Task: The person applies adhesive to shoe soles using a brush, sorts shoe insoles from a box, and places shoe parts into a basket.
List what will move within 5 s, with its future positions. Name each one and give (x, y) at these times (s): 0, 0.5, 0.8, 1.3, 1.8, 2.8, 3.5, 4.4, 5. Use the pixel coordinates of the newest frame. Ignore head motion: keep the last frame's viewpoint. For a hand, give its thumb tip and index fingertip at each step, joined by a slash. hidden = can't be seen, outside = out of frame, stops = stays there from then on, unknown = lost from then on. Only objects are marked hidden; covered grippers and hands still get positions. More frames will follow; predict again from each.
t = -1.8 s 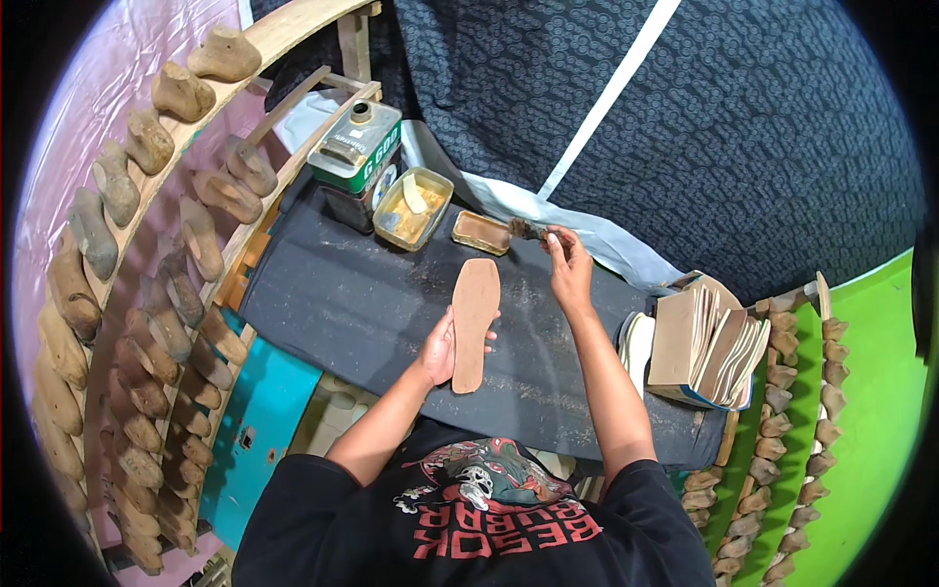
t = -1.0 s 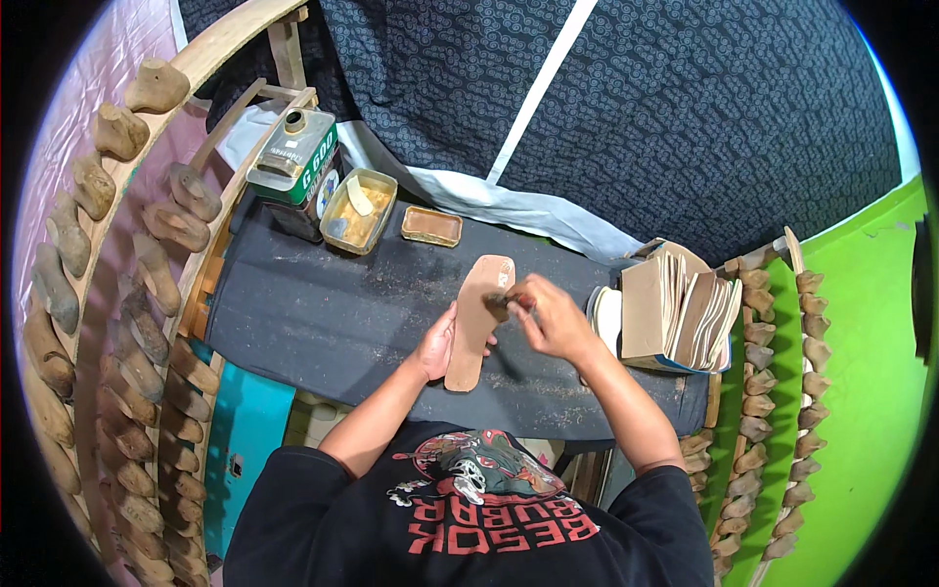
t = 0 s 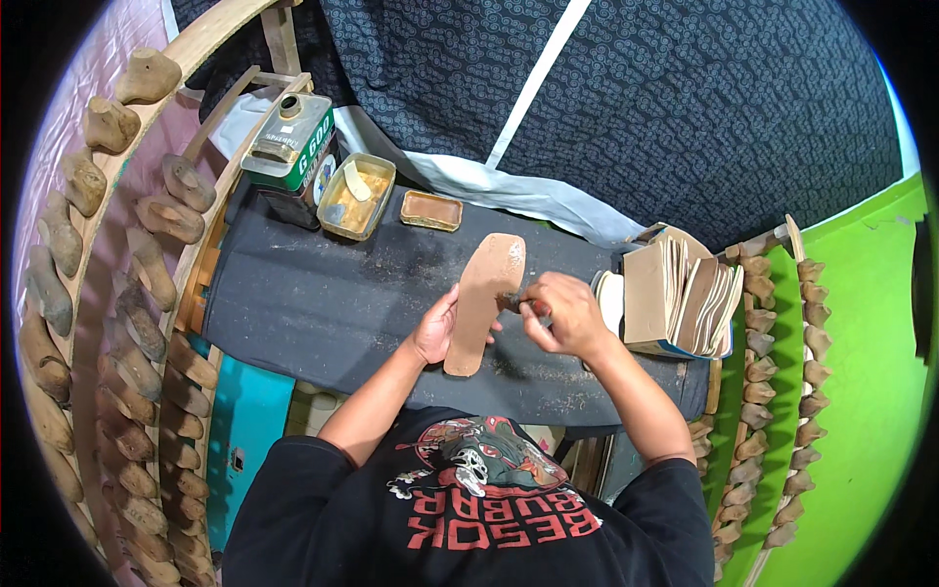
tan shoe insole: (483, 302) (479, 307) (482, 315) (490, 324) (497, 336) (484, 328) (432, 316) (419, 305) (455, 308)
glue brush with red handle: (525, 304) (526, 315) (553, 266) (566, 269) (574, 292) (536, 277) (479, 215) (476, 196) (508, 251)
left hand: (454, 282)/(493, 287) (453, 282)/(496, 295) (451, 290)/(501, 307) (460, 299)/(509, 318) (471, 309)/(515, 332) (461, 302)/(502, 320) (410, 291)/(454, 286) (395, 282)/(433, 287) (433, 281)/(471, 297)
right hand: (533, 300)/(535, 294) (534, 312)/(538, 308) (560, 268)/(564, 264) (571, 270)/(576, 268) (576, 290)/(583, 291) (538, 275)/(541, 273) (484, 209)/(486, 208) (489, 203)/(491, 192) (512, 259)/(517, 251)

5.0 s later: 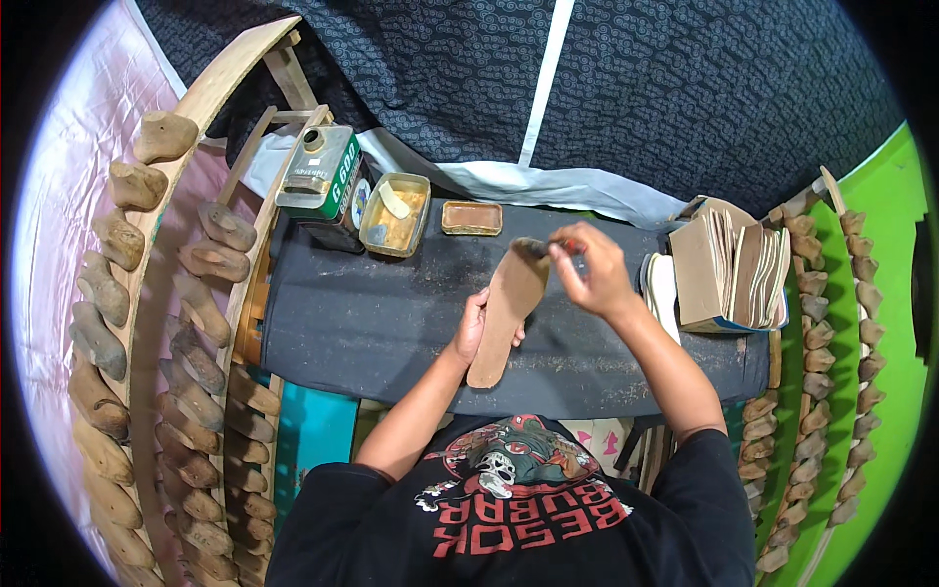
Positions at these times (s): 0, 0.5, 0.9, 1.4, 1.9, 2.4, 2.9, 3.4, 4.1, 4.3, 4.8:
glue brush with red handle: (549, 248) (545, 242) (530, 286) (538, 278) (546, 293) (548, 298) (540, 282) (553, 260) (559, 254) (532, 301) (542, 275)
right hand: (554, 256)/(558, 246) (552, 247)/(557, 239) (541, 284)/(539, 278) (548, 278)/(550, 270) (551, 296)/(555, 287) (555, 300)/(557, 290) (542, 280)/(552, 266) (551, 257)/(564, 246) (556, 253)/(569, 242) (535, 292)/(543, 284) (544, 272)/(555, 257)

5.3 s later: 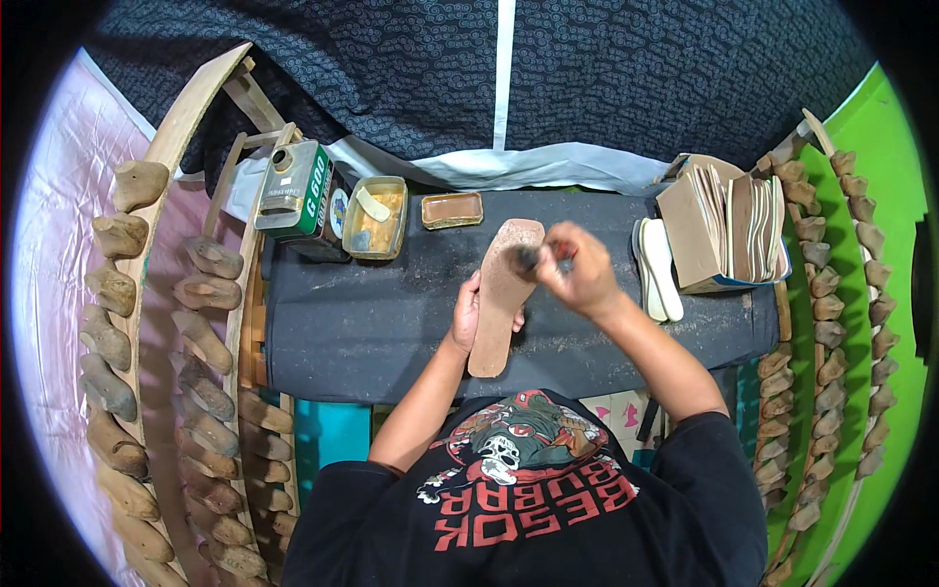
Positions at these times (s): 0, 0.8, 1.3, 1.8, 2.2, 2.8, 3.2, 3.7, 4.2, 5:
tan shoe insole: (502, 295) (480, 301) (438, 318) (465, 293) (500, 269) (532, 262) (534, 268) (524, 260) (512, 274) (527, 273)
glue brush with red handle: (540, 255) (519, 180) (471, 202) (498, 177) (553, 224) (587, 250) (591, 311) (581, 314) (557, 309) (547, 236)
left hand: (474, 270)/(519, 280) (454, 281)/(494, 276) (405, 307)/(441, 291) (431, 280)/(471, 272) (463, 249)/(506, 243) (489, 244)/(537, 235) (499, 247)/(541, 238) (483, 239)/(526, 229) (474, 257)/(512, 236) (484, 261)/(528, 246)
right hand: (542, 253)/(551, 240) (528, 189)/(531, 176) (467, 201)/(469, 195) (507, 174)/(509, 169) (572, 218)/(574, 205) (591, 255)/(597, 243) (595, 308)/(599, 300) (587, 305)/(590, 297) (562, 304)/(563, 296) (549, 237)/(556, 225)

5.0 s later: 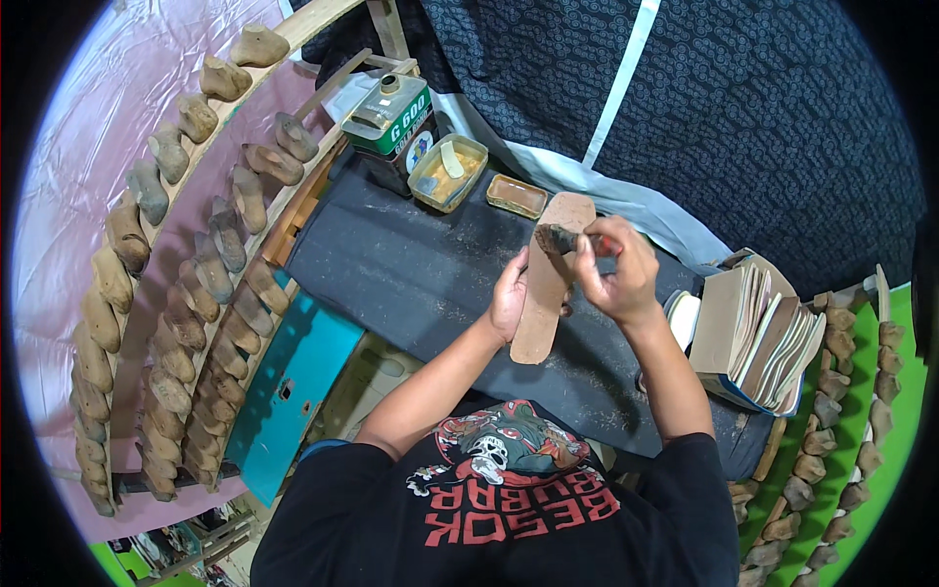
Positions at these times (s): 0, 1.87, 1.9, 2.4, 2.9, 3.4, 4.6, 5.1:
tan shoe insole: (550, 276) (507, 294) (504, 292) (486, 276) (515, 250) (547, 239) (572, 242) (572, 257)
glue brush with red handle: (577, 242) (536, 179) (534, 177) (545, 187) (605, 193) (579, 304) (594, 336) (591, 326)
left hand: (518, 246)/(563, 253) (482, 267)/(522, 271) (479, 270)/(519, 271) (461, 262)/(498, 259) (491, 237)/(526, 239) (521, 220)/(555, 222) (543, 220)/(584, 232) (548, 232)/(590, 244)
right hand: (578, 245)/(587, 236) (542, 181)/(544, 172) (539, 180)/(541, 171) (548, 185)/(551, 179) (626, 192)/(621, 187) (587, 308)/(594, 296) (597, 338)/(611, 329) (589, 327)/(604, 312)

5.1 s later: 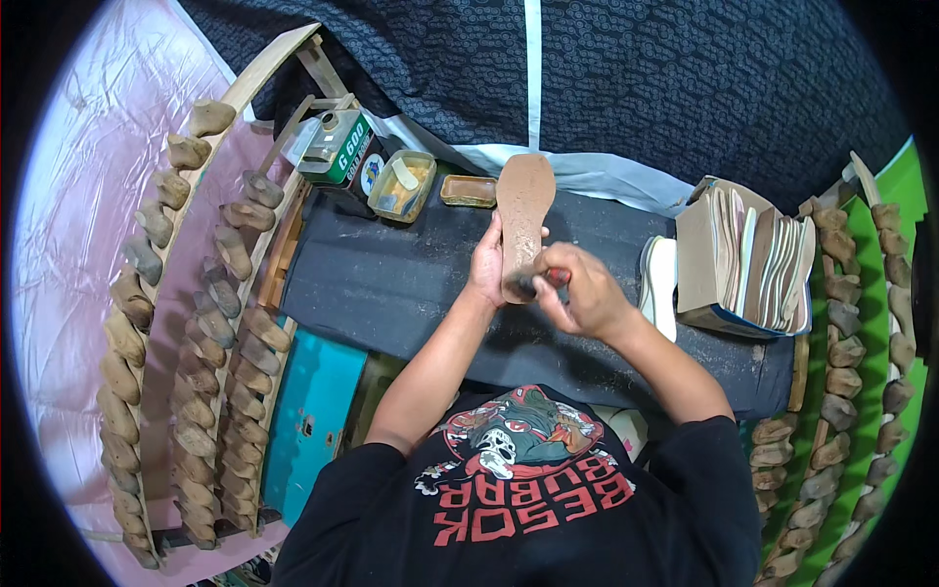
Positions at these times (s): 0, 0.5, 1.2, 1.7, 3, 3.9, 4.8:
tan shoe insole: (522, 227) (533, 230) (521, 217) (508, 213) (527, 215) (537, 222) (548, 230)
glue brush with red handle: (538, 279) (551, 245) (536, 264) (537, 259) (568, 226) (599, 197) (627, 168)
left hand: (493, 211)/(536, 211) (507, 212)/(542, 204) (494, 204)/(534, 202) (480, 210)/(518, 201) (491, 212)/(526, 195) (507, 216)/(529, 196) (516, 224)/(537, 201)
right hand: (539, 281)/(545, 262) (553, 247)/(563, 227) (535, 261)/(546, 239) (539, 244)/(551, 228) (571, 223)/(585, 209) (607, 193)/(618, 185) (645, 156)/(654, 153)

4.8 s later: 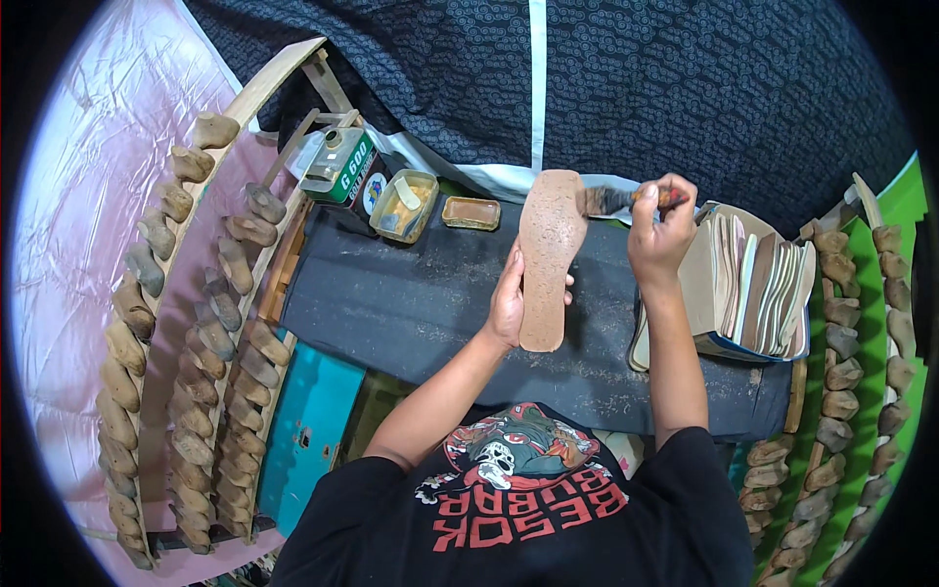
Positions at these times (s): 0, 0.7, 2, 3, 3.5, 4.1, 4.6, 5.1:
tan shoe insole: (547, 258) (551, 258) (530, 247) (513, 235) (532, 251) (525, 260) (428, 336) (403, 337)
glue brush with red handle: (628, 200) (580, 200) (578, 256) (555, 310) (560, 272) (610, 234) (512, 208) (508, 208)
left hand: (515, 252)/(537, 228) (518, 247)/(556, 236) (496, 237)/(536, 231) (475, 229)/(518, 220) (503, 245)/(538, 231) (489, 254)/(527, 244) (401, 339)/(428, 322) (377, 338)/(405, 320)
right hand: (646, 188)/(656, 184) (590, 193)/(606, 180) (585, 238)/(595, 232) (557, 295)/(569, 280) (560, 262)/(575, 245) (623, 227)/(634, 218) (522, 203)/(520, 199) (520, 198)/(525, 201)

